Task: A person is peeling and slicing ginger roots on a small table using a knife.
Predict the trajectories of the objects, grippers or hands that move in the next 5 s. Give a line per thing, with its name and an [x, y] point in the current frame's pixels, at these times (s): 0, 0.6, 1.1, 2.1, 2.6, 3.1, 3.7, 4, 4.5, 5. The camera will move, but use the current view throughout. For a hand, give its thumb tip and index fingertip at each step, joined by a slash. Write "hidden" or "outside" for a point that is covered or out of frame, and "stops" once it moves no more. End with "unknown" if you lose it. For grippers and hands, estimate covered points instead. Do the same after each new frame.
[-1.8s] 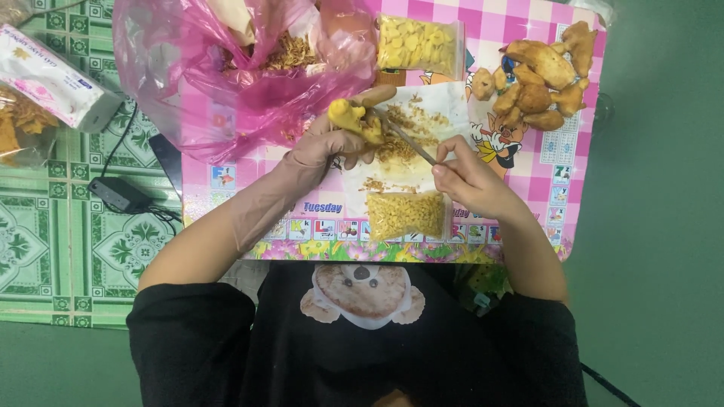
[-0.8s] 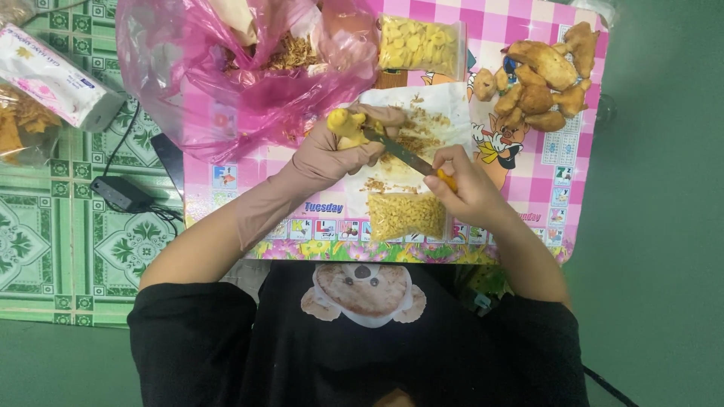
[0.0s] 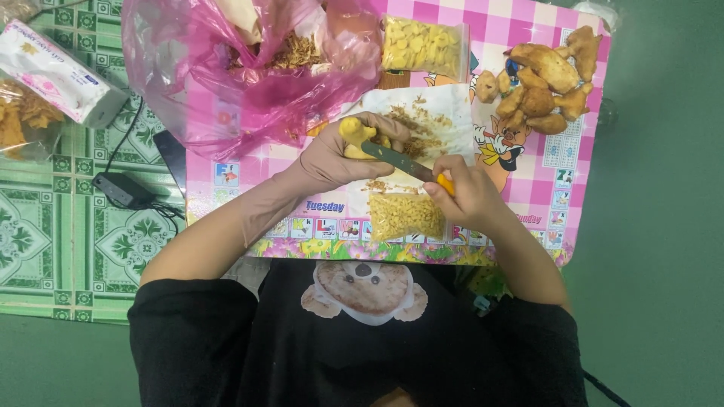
partly peeled ginger root: [361, 137] [353, 134] [339, 120] [338, 111] [273, 97] [184, 127] [140, 138] [113, 148] [117, 150] [282, 182]
knife with yellow handle: [415, 170] [411, 158] [430, 131] [449, 111] [459, 128] stops
small pink checkered table: [391, 135] [391, 135] [391, 135] [391, 135] [391, 135] [380, 152] [400, 138] [385, 135] [388, 140] [397, 128]
left hand: [395, 170]/[398, 132] [386, 167]/[385, 139] [367, 138]/[366, 135] [359, 119]/[365, 111] [302, 119]/[306, 124] [198, 127]/[217, 122] [128, 136]/[139, 124] [92, 148]/[101, 138] [100, 147]/[106, 140] [317, 196]/[324, 184]
right hand: [428, 184]/[437, 173] [419, 181]/[426, 171] [425, 157]/[439, 145] [454, 144]/[465, 126] [573, 174]/[587, 149] unknown

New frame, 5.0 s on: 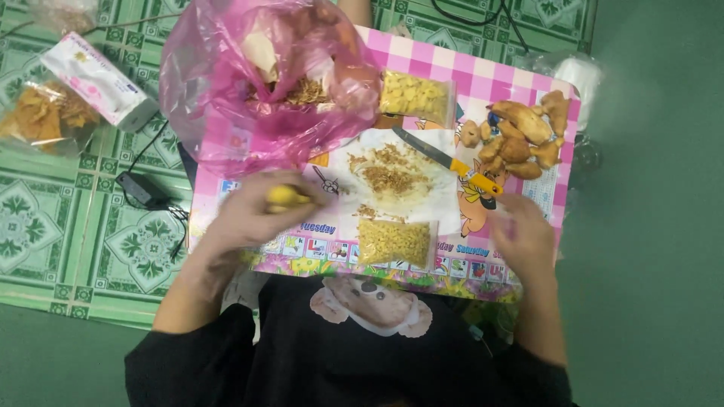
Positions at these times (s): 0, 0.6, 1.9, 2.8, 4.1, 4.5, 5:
partly peeled ginger root: [285, 198] [364, 161] [365, 191] [365, 197] [365, 195] [366, 195] [371, 201]
knife with yellow handle: [448, 162] [449, 160] [414, 198] [400, 203] [405, 201] [422, 198] [407, 210]
left hand: [315, 211]/[322, 201] [380, 158]/[385, 161] [377, 212]/[385, 158] [387, 210]/[383, 178] [381, 212]/[379, 167] [384, 211]/[380, 165] [385, 222]/[383, 174]
right hand: [493, 212]/[500, 198] [471, 186]/[474, 169] [431, 204]/[418, 197] [418, 217]/[411, 199] [421, 213]/[423, 205] [445, 208]/[437, 213] [426, 215]/[422, 223]

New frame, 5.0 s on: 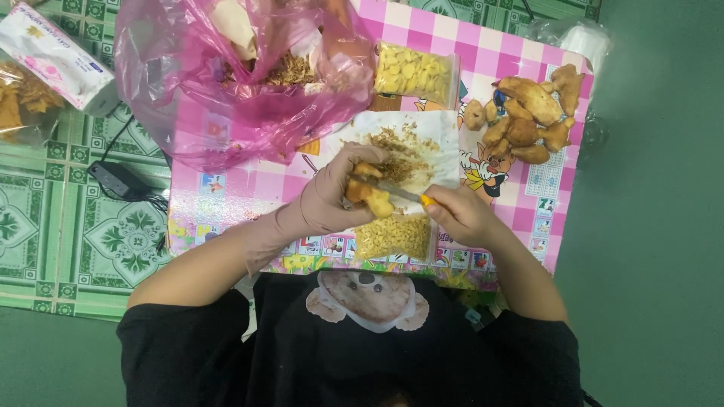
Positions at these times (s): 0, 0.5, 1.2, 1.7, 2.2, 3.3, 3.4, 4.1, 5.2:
partly peeled ginger root: [368, 190] [367, 186] [352, 196] [352, 192] [351, 193] [353, 181] [348, 173] [335, 170] [339, 177]
knife with yellow handle: [407, 196] [406, 184] [403, 204] [406, 191] [405, 192] [427, 174] [418, 181] [411, 181] [420, 174]
left hand: [384, 213]/[381, 159] [382, 210]/[370, 153] [358, 235]/[388, 162] [362, 227]/[382, 166] [362, 218]/[384, 152] [348, 186]/[386, 159] [344, 173]/[391, 142] [326, 163]/[385, 159] [341, 184]/[384, 160]
right hand: [427, 203]/[423, 210] [426, 196]/[428, 194] [421, 207]/[420, 221] [422, 206]/[440, 186] [421, 207]/[429, 191] [441, 188]/[446, 183] [437, 193]/[442, 188] [427, 195]/[437, 179] [438, 189]/[444, 178]

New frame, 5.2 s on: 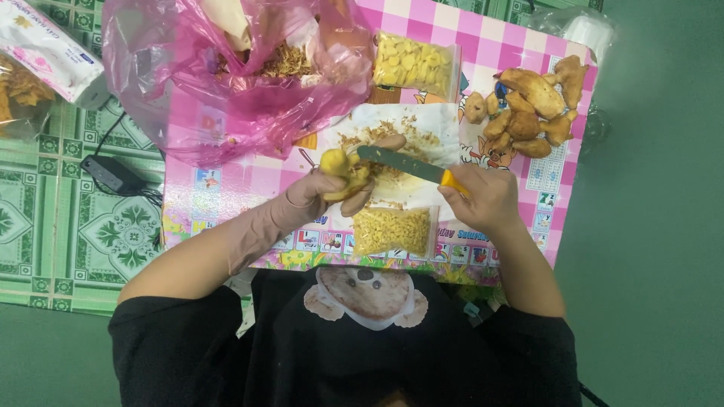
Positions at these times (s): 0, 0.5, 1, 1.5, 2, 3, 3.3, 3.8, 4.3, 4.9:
partly peeled ginger root: [343, 173] [333, 163] [335, 167] [340, 168] [351, 170] [345, 168] [355, 157] [362, 161] [367, 173] [358, 167]
knife with yellow handle: [424, 171] [419, 181] [417, 177] [415, 176] [430, 169] [420, 169] [438, 152] [441, 158] [442, 168] [441, 156]
left hand: [345, 179]/[390, 156] [320, 170]/[371, 162] [338, 182]/[373, 156] [356, 191]/[387, 145] [350, 201]/[387, 133] [339, 196]/[384, 125] [349, 178]/[364, 158] [362, 188]/[373, 172] [366, 194]/[381, 148] [380, 186]/[362, 144]
right hand: [442, 186]/[448, 175] [437, 192]/[444, 179] [438, 191]/[443, 177] [431, 188]/[439, 174] [445, 184]/[448, 176] [442, 182]/[443, 179] [469, 161]/[475, 193] [469, 165]/[467, 184] [466, 178]/[462, 179] [461, 169]/[451, 177]

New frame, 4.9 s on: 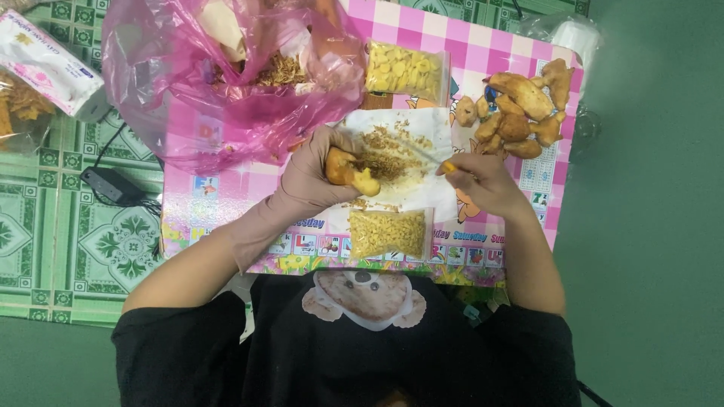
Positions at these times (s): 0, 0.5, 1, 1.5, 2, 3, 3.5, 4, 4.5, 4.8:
partly peeled ginger root: [350, 172] [351, 169] [348, 163] [363, 153] [360, 156] [345, 178] [345, 172] stops
knife with yellow handle: [431, 158] [409, 166] [452, 149] [400, 184] [396, 186] [389, 204] [390, 207] [389, 197] [388, 198] [382, 205]
left hand: [371, 190]/[353, 150] [369, 187]/[355, 137] [364, 183]/[351, 134] [363, 180]/[362, 118] [367, 188]/[374, 127] [367, 203]/[372, 164] [360, 211]/[366, 181] [357, 195]/[361, 181] [357, 197]/[360, 187] [357, 203]/[360, 187]
right hand: [450, 170]/[442, 179] [429, 177]/[429, 164] [479, 137]/[468, 153] [426, 207]/[410, 189] [424, 199]/[404, 189] [426, 213]/[402, 202] [420, 219]/[397, 205] [415, 206]/[393, 192] [411, 210]/[395, 195] [410, 215]/[386, 202]

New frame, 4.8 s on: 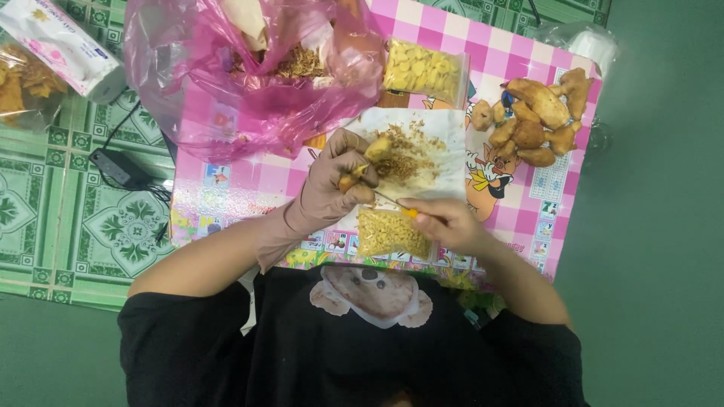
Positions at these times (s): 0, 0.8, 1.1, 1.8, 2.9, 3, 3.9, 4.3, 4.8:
partly peeled ginger root: [363, 162] [359, 163] [358, 162] [359, 160] [377, 148] [377, 147] [380, 177] [371, 180] [371, 182]
knife with yellow handle: [394, 202] [387, 198] [389, 203] [396, 188] [426, 180] [421, 181] [426, 170] [423, 187] [414, 190]
left hand: [374, 198]/[376, 182] [369, 208]/[371, 186] [365, 207]/[371, 183] [376, 189]/[373, 174] [369, 162]/[393, 132] [367, 163]/[391, 134] [362, 180]/[383, 157] [366, 183]/[380, 151] [381, 196]/[388, 154]
right hand: [421, 214]/[398, 199] [413, 215]/[392, 201] [410, 218]/[396, 201] [417, 213]/[405, 193] [451, 192]/[433, 176] [449, 192]/[429, 177] [455, 187]/[443, 172] [452, 195]/[441, 193] [437, 201]/[432, 191]

